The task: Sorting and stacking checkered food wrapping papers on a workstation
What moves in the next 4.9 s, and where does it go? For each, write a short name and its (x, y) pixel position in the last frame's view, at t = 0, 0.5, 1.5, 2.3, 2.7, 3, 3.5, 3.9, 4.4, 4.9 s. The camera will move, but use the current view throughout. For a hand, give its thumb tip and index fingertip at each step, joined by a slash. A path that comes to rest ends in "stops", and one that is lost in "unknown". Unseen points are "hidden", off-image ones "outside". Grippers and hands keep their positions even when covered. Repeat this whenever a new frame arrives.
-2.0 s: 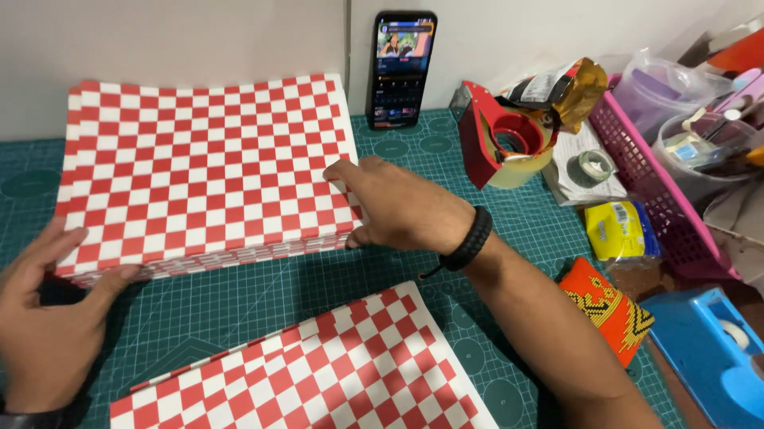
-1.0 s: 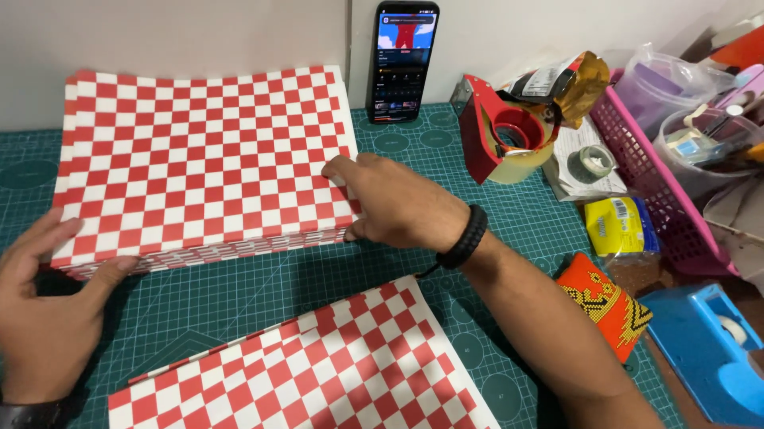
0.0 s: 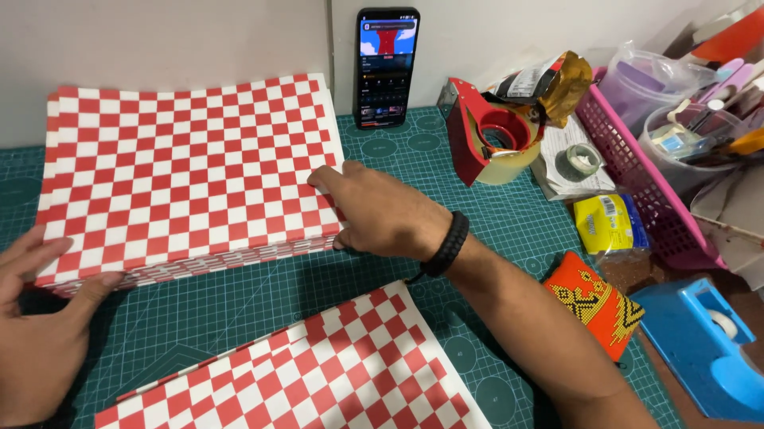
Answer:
left hand: (105, 281)/(57, 243) (108, 283)/(59, 244) (106, 284)/(46, 236) (112, 276)/(61, 243) (119, 276)/(61, 245) (121, 278)/(60, 244) (122, 277)/(61, 244) (121, 276)/(61, 244) (122, 278)/(43, 240) (122, 278)/(41, 239)
right hand: (334, 243)/(316, 192) (335, 247)/(317, 194) (318, 262)/(314, 186) (323, 260)/(317, 195) (326, 253)/(317, 188) (339, 257)/(317, 186) (338, 238)/(324, 185) (341, 242)/(323, 192) (333, 252)/(318, 190) (337, 253)/(326, 186)

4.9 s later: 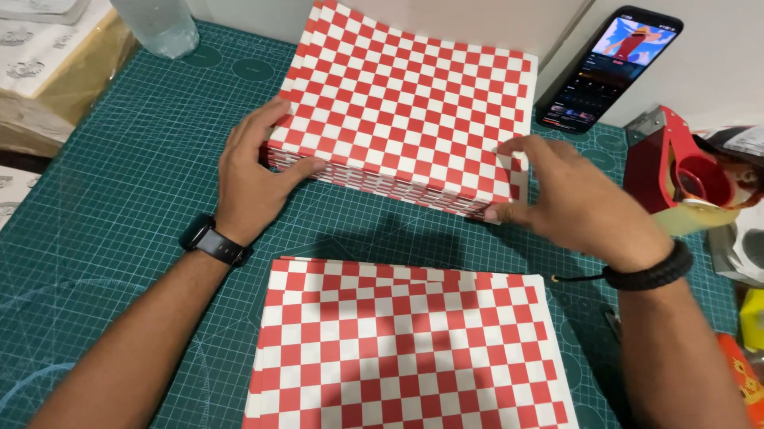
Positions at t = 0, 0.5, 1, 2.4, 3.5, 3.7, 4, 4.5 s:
thin stack of red-and-white checkered papers: (406, 355) (406, 355) (406, 355) (403, 351) (403, 333) stops
left hand: (318, 162)/(284, 106) (291, 136)/(277, 96) (280, 127)/(274, 97) (424, 321)/(444, 274) (498, 313)/(512, 264) (500, 303)/(494, 292) (494, 296)/(488, 310) (496, 293)/(488, 310)
right hand: (494, 218)/(507, 155) (670, 154)/(679, 160) (546, 303)/(545, 291) (556, 312)/(556, 285) (536, 324)/(551, 308) (559, 329)/(560, 317) (538, 305)/(547, 292) (561, 315)/(582, 305)

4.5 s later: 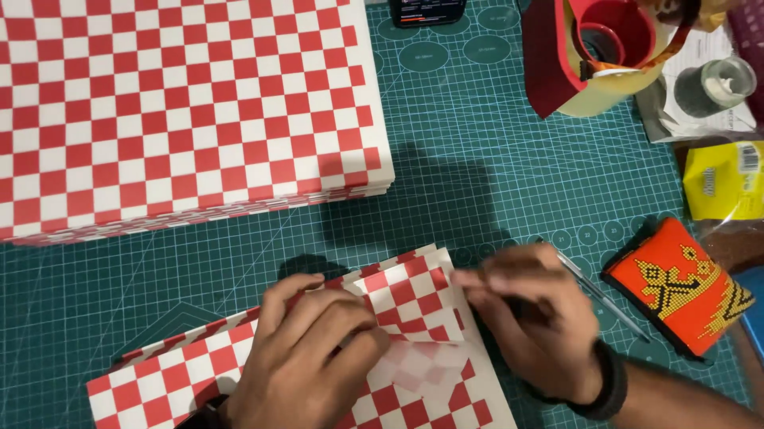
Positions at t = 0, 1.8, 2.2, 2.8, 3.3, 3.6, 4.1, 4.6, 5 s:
thin stack of red-and-white checkered papers: (310, 372) (327, 383) (307, 403) (297, 386) (299, 385) (301, 389) (304, 386) stops
left hand: (373, 328)/(376, 346) (392, 336)/(376, 337) (379, 330)/(375, 296) (366, 322)/(360, 349) (349, 320)/(352, 355) (345, 317)/(353, 364) (366, 326)/(363, 344) (379, 339)/(374, 337) (384, 338)/(380, 334)

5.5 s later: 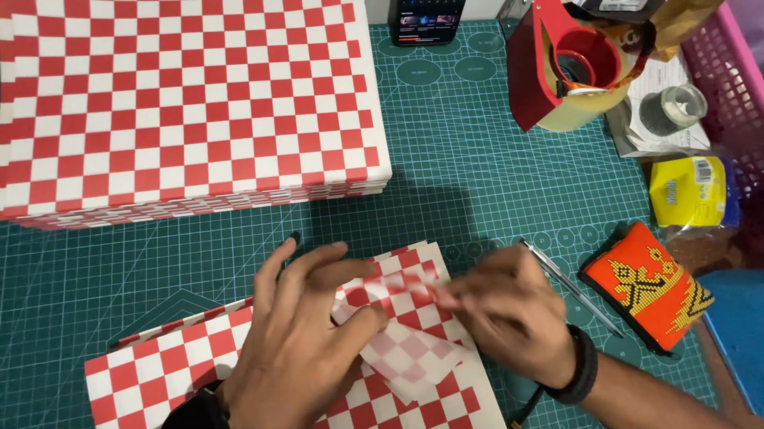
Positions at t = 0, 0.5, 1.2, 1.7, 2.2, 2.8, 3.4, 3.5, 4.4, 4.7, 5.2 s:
thin stack of red-and-white checkered papers: (301, 366) (300, 361) (303, 362) (308, 360) (313, 358) (325, 359) (342, 353) (342, 355) (341, 357) (333, 358) (324, 363)
left hand: (371, 311)/(368, 319) (374, 321)/(367, 315) (364, 302)/(378, 320) (367, 305)/(378, 327) (368, 313)/(378, 327) (378, 318)/(380, 324) (368, 316)/(382, 334) (366, 316)/(388, 323) (366, 314)/(378, 326) (363, 323)/(379, 312) (374, 329)/(379, 315)
right hand: (457, 305)/(463, 302) (463, 314)/(491, 328) (441, 282)/(463, 264) (445, 280)/(459, 263) (443, 286)/(459, 271) (458, 305)/(485, 320) (476, 280)/(470, 274) (449, 276)/(462, 259) (450, 279)/(464, 261) (456, 289)/(461, 284) (456, 310)/(462, 294)

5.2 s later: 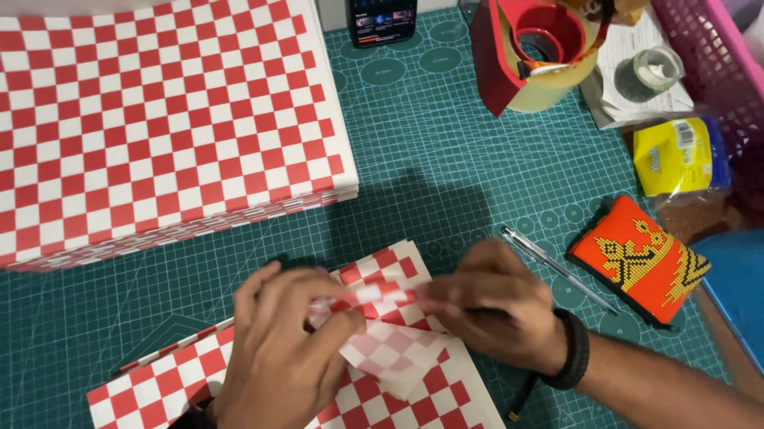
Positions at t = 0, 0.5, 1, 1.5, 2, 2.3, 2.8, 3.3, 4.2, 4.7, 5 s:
left hand: (357, 333)/(357, 319) (347, 321)/(353, 325) (342, 318)/(356, 324) (354, 323)/(354, 325) (340, 323)/(355, 323) (347, 317)/(361, 327) (348, 320)/(359, 321) (351, 322)/(352, 324) (343, 313)/(357, 330) (339, 329)/(354, 329) (329, 321)/(350, 334)
right hand: (431, 307)/(434, 290) (453, 287)/(463, 302) (446, 300)/(462, 305) (457, 286)/(454, 281) (444, 299)/(463, 294) (419, 276)/(437, 260) (416, 276)/(428, 267) (423, 280)/(436, 281) (418, 280)/(430, 264) (422, 283)/(431, 274) (430, 273)/(437, 262)

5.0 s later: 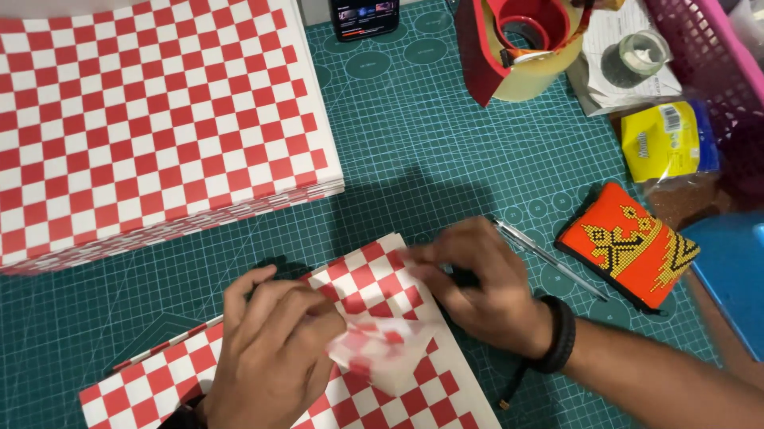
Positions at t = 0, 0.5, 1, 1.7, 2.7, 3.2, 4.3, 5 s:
thin stack of red-and-white checkered papers: (298, 369) (296, 369) (295, 370) (291, 372) (287, 373) (288, 371) (322, 364) (364, 366)
left hand: (315, 316)/(335, 329) (319, 324)/(331, 322) (316, 332)/(335, 315) (323, 328)/(338, 318) (332, 321)/(339, 322) (339, 318)/(345, 318) (332, 318)/(349, 318) (343, 328)/(346, 326)
right hand: (414, 266)/(421, 254) (410, 269)/(414, 249) (409, 272)/(428, 244) (409, 285)/(404, 273) (409, 291)/(406, 275) (409, 292)/(406, 274) (414, 301)/(421, 278) (414, 272)/(415, 257)

